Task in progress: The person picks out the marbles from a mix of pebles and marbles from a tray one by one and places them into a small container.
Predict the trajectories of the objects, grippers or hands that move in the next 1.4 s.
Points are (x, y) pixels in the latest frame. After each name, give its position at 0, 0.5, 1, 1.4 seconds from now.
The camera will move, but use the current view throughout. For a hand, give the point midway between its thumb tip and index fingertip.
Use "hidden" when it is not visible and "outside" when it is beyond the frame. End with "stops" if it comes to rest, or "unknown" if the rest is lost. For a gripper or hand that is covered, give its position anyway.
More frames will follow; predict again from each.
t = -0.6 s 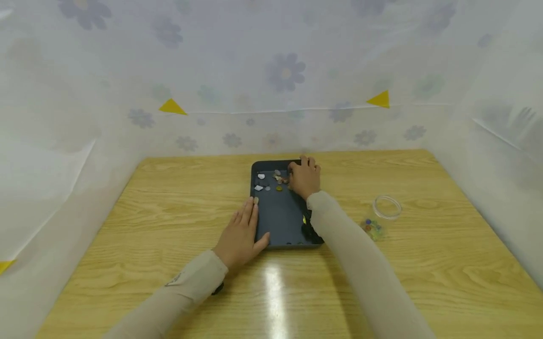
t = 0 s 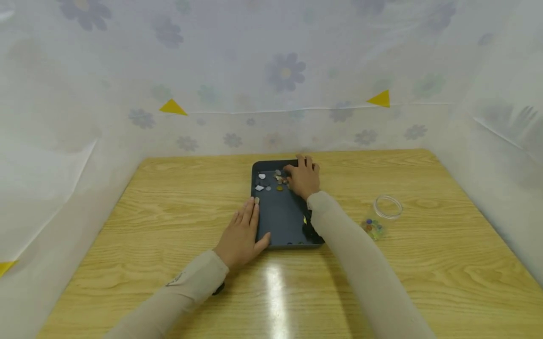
reddish-brown marble: (285, 180) (283, 178) (287, 169) (285, 159)
right hand: (288, 174) (284, 177) (288, 170) (288, 159)

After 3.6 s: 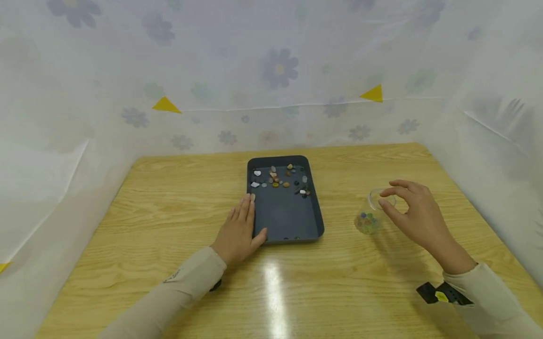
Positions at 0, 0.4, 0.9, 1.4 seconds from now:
reddish-brown marble: (381, 198) (367, 223) (367, 223) hidden
right hand: (383, 201) (384, 200) (372, 190) (321, 167)

